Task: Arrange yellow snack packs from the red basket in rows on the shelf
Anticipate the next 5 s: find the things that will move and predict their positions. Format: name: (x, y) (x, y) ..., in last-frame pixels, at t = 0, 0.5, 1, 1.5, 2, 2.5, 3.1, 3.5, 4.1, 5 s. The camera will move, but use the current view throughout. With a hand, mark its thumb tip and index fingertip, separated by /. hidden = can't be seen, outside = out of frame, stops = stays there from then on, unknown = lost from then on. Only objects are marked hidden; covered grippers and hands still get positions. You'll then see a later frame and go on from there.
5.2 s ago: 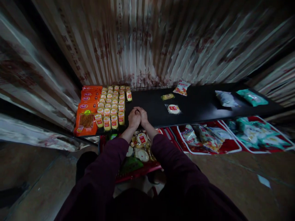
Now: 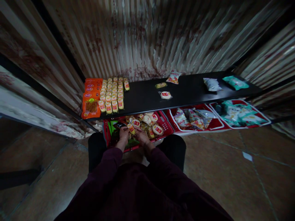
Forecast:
yellow snack pack with red label: (131, 129) (133, 124) (133, 124) (135, 122) (132, 121) (132, 120) (131, 119) (132, 119) (135, 120) (135, 117)
left hand: (131, 129)/(128, 128) (133, 126)/(132, 126) (133, 125)/(133, 124) (133, 124)/(133, 123) (133, 123)/(133, 123) (132, 124)/(132, 123) (132, 123)/(132, 122) (134, 123)/(132, 123) (132, 123)/(133, 121) (134, 124)/(134, 119)
right hand: (135, 130)/(134, 128) (135, 128)/(135, 124) (136, 126)/(135, 123) (136, 125)/(137, 121) (136, 125)/(136, 121) (136, 125)/(134, 120) (135, 125)/(133, 120) (137, 125)/(134, 120) (135, 125)/(136, 119) (138, 120)/(138, 117)

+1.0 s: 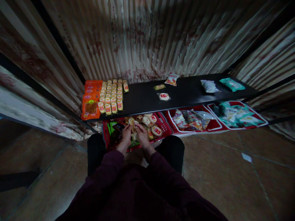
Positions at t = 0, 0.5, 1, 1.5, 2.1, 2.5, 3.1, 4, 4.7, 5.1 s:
yellow snack pack with red label: (132, 125) (134, 123) (131, 121) (131, 121) (130, 120) (131, 120) (134, 121) (134, 118) (133, 107) (132, 100)
left hand: (132, 125)/(132, 125) (132, 124)/(132, 124) (132, 124)/(132, 124) (131, 125)/(131, 124) (131, 124)/(131, 123) (133, 124)/(131, 124) (131, 124)/(132, 122) (133, 125)/(133, 120) (131, 115)/(132, 109) (132, 108)/(132, 103)
right hand: (135, 127)/(134, 124) (135, 126)/(136, 122) (135, 125)/(135, 121) (135, 125)/(133, 121) (134, 125)/(132, 121) (136, 125)/(133, 120) (134, 125)/(135, 120) (136, 121)/(137, 118) (135, 110)/(135, 109) (134, 103)/(134, 103)

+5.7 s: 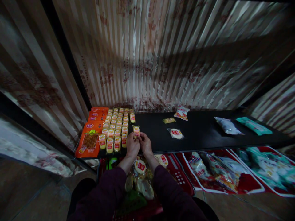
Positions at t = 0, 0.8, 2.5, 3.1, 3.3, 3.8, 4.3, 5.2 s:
yellow snack pack with red label: (136, 131) (135, 123) (132, 117) (132, 117) (132, 117) (131, 121) stops
left hand: (137, 140)/(137, 134) (137, 129)/(138, 126) unknown
right hand: (138, 135)/(138, 134) (138, 129)/(137, 127) (134, 122)/(135, 118) (135, 124)/(135, 120) (135, 125)/(135, 120) (137, 130)/(135, 125) (141, 155)/(137, 147) (155, 189)/(152, 183)

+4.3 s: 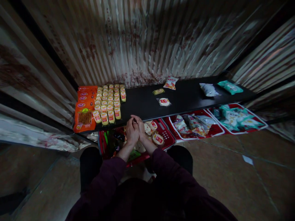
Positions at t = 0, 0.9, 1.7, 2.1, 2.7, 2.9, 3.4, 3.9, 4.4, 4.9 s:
yellow snack pack with red label: hidden hidden (147, 142) (144, 139) (139, 138) (137, 139) (138, 135) (134, 136) (136, 140) (135, 141)
left hand: (134, 123)/(134, 117) (146, 145)/(148, 141) (148, 147)/(148, 144) (144, 145)/(143, 141) (140, 144)/(138, 140) (138, 144)/(134, 139) (137, 141)/(135, 137) (136, 140)/(135, 138) (134, 141)/(134, 140) (134, 142)/(134, 141)
right hand: (134, 122)/(130, 117) (147, 144)/(145, 141) (149, 143)/(148, 142) (147, 142)/(147, 137) (143, 142)/(141, 138) (141, 142)/(140, 138) (139, 140)/(139, 134) (141, 140)/(138, 136) stops

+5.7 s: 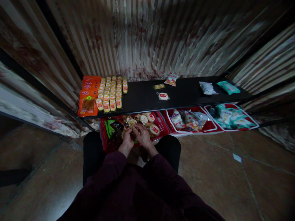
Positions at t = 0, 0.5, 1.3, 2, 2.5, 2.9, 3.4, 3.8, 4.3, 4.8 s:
yellow snack pack with red label: (132, 125) (135, 125) (135, 122) (133, 112) (132, 105) (131, 99) (130, 95) (129, 94) (128, 91) (127, 90)
left hand: (133, 129)/(131, 128) (134, 130)/(132, 127) (135, 127)/(133, 124) (132, 119)/(131, 113) (130, 111)/(130, 105) (129, 107)/(130, 101) (129, 102)/(129, 97) (128, 98)/(129, 95) (128, 94)/(129, 93) (128, 93)/(129, 91)
right hand: (136, 129)/(134, 126) (135, 129)/(136, 125) (139, 126)/(138, 122) (136, 116)/(135, 112) (134, 108)/(132, 105) (133, 102)/(132, 100) (131, 98)/(131, 96) (131, 97)/(130, 96) (130, 96)/(129, 93) (129, 95)/(128, 93)

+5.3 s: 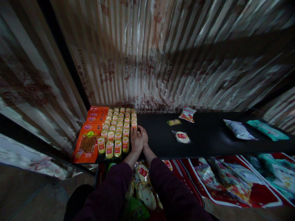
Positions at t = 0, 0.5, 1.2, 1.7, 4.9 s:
right hand: (138, 133)/(137, 127) (137, 129)/(136, 124) (135, 124)/(133, 120) (137, 126)/(138, 122) (138, 198)/(138, 198)

